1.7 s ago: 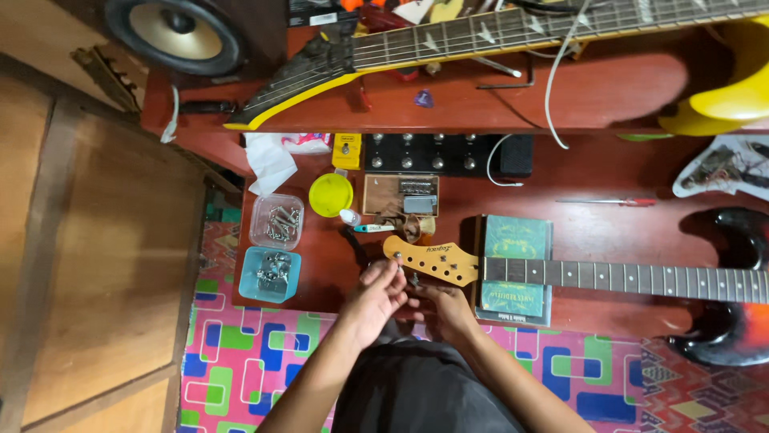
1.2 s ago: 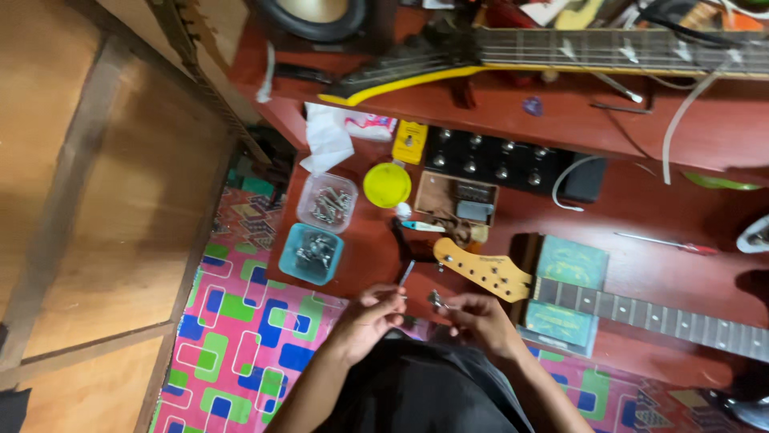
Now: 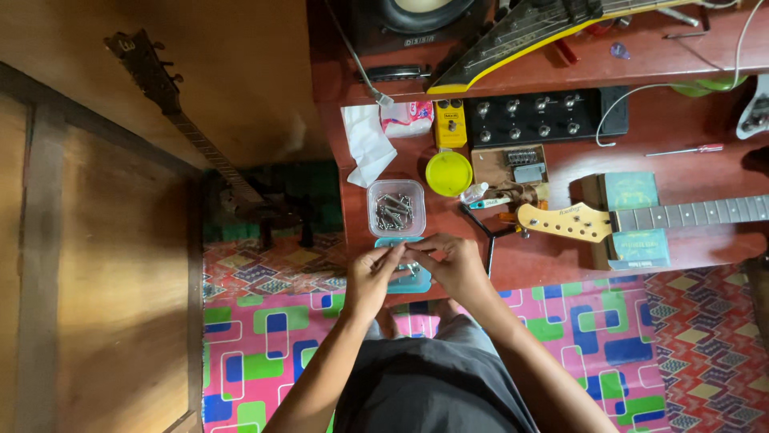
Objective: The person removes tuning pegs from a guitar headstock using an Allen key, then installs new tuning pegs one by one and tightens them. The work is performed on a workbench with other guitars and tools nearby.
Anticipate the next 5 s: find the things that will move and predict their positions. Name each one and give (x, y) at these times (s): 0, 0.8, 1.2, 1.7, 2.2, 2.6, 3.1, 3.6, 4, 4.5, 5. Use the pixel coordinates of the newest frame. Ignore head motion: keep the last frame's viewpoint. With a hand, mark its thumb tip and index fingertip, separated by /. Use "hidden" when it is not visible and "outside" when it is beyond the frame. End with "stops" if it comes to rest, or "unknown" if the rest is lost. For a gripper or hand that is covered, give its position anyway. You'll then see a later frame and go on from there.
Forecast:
black Y-shaped socket wrench: (490, 235) (490, 235) (488, 237) (535, 277) (567, 212) (561, 212) (705, 181) (688, 189) (697, 189) (732, 185) (618, 212)
left hand: (403, 249)/(409, 247) (380, 283)/(374, 277) (379, 279)/(373, 289) (452, 303)/(442, 312) (507, 255)/(508, 252) (554, 173)/(547, 167) (628, 268)/(579, 247) (546, 227)/(502, 219) (543, 229)/(522, 219) (534, 238)/(527, 219) (602, 209)/(587, 193)
right hand: (407, 253)/(407, 244) (439, 259)/(435, 248) (491, 242)/(495, 252) (543, 289)/(547, 288) (580, 227)/(579, 224) (561, 223)/(560, 222) (701, 185)/(701, 206) (690, 196)/(693, 202) (695, 199)/(703, 203) (730, 195)/(728, 192) (625, 225)/(619, 220)

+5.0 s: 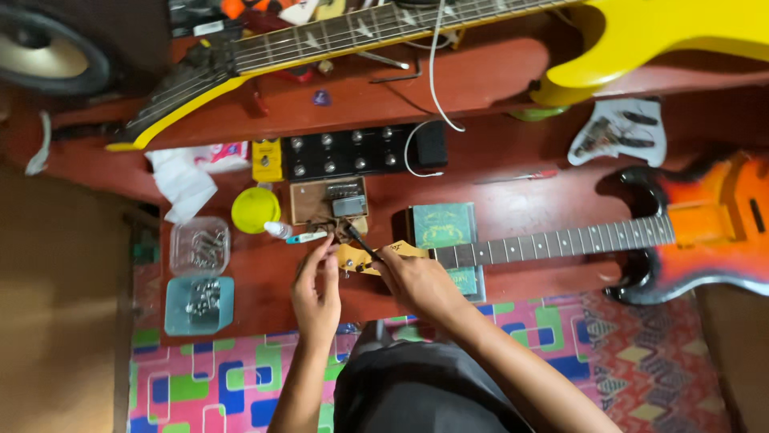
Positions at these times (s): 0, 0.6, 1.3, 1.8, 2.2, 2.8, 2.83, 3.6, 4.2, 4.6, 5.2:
black Y-shaped socket wrench: (374, 255) (346, 250) (336, 268) (349, 267) (344, 268) (354, 270) (350, 273) (329, 238) (360, 275) (341, 285) (355, 250)
left hand: (333, 256)/(333, 237) (328, 247)/(333, 243) (312, 237)/(326, 244) (336, 294)/(353, 296) (351, 292)/(345, 275) (279, 220)/(270, 213) (292, 215)/(286, 203) (342, 242)/(341, 221) (346, 292)/(358, 281) (331, 204)/(345, 194) (295, 237)/(323, 262)
right hand: (378, 269)/(380, 263) (356, 268)/(363, 263) (345, 276)/(350, 271) (349, 209)/(349, 202) (332, 295)/(338, 284) (364, 280)/(357, 289) (364, 279)/(356, 285) (315, 233)/(330, 234) (347, 225)/(357, 234) (328, 234)/(329, 235) (367, 229)/(379, 237)

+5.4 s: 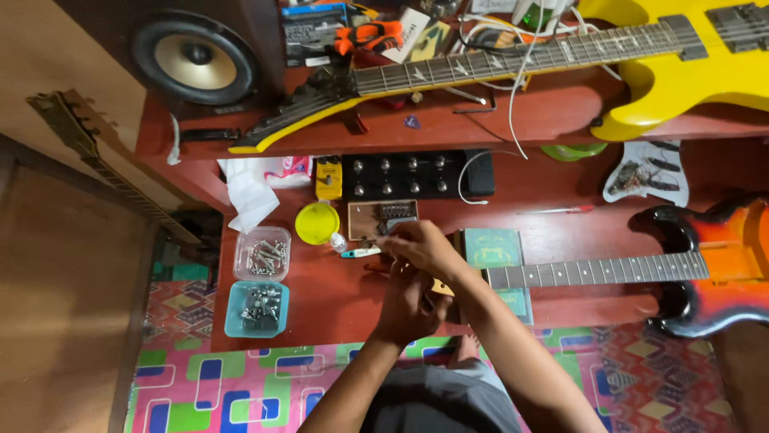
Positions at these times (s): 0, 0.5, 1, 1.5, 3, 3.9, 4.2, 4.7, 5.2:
black Y-shaped socket wrench: (406, 261) (349, 309) (364, 306) (413, 246) (426, 290) (419, 277) (424, 274) (427, 266) (400, 283)
left hand: (452, 294)/(429, 294) (295, 284)/(323, 313) (319, 277)/(339, 304) (385, 260)/(383, 289) (417, 211)/(425, 235) (401, 225)/(390, 214) (409, 222)/(423, 207) (411, 292)/(418, 263) (419, 210)/(430, 207)
right hand: (383, 243)/(385, 245) (404, 288)/(412, 281) (404, 287)/(403, 271) (402, 274)/(406, 272) (440, 282)/(417, 270) (397, 241)/(397, 242) (420, 284)/(428, 280) (424, 234)/(435, 251) (403, 241)/(405, 243)

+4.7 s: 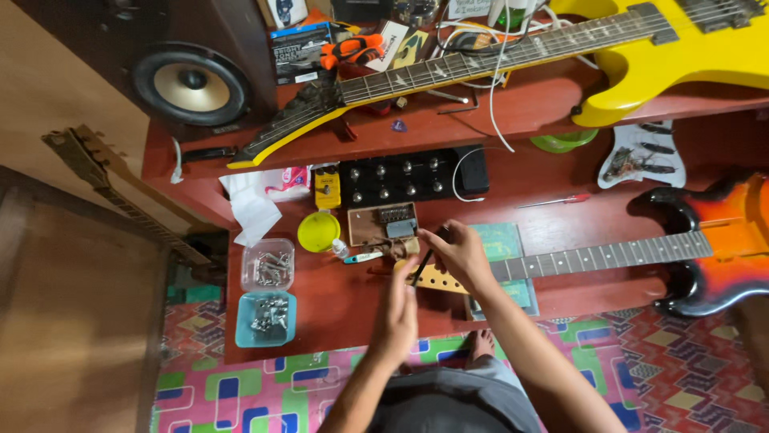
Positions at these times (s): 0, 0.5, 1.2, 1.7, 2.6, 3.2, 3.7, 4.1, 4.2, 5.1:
black Y-shaped socket wrench: (424, 261) (400, 280) (420, 257) (415, 264) (385, 254) (359, 305) (378, 289) (407, 256) (408, 259) (407, 266)
left hand: (409, 287)/(415, 259) (412, 208)/(423, 204) (375, 248)/(398, 251) (408, 219)/(419, 211) (405, 268)/(407, 254) (357, 292)/(357, 287) (369, 276)/(375, 265) (386, 228)/(400, 229) (386, 232)/(400, 233) (356, 203)/(369, 238)
right hand: (419, 231)/(431, 246) (399, 239)/(401, 241) (437, 236)/(435, 246) (417, 272)/(410, 251) (367, 266)/(366, 245) (408, 280)/(405, 281) (406, 290)/(404, 272) (418, 263)/(416, 258) (421, 267)/(413, 259) (418, 276)/(420, 274)

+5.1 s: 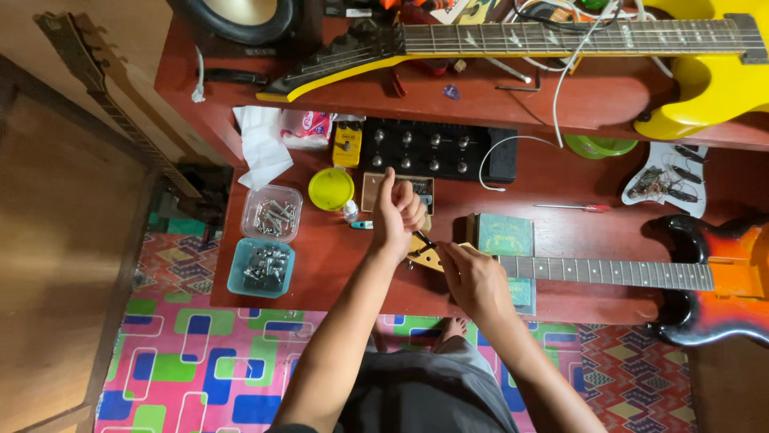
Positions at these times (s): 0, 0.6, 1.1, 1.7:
black Y-shaped socket wrench: (430, 244) (427, 252) (441, 253) (447, 250)
left hand: (390, 167)/(398, 208) (395, 188)/(397, 227) (485, 303)/(481, 306) (439, 230)/(446, 238)
right hand: (439, 256)/(439, 254) (437, 263)/(436, 259) (418, 194)/(419, 196) (450, 256)/(441, 249)

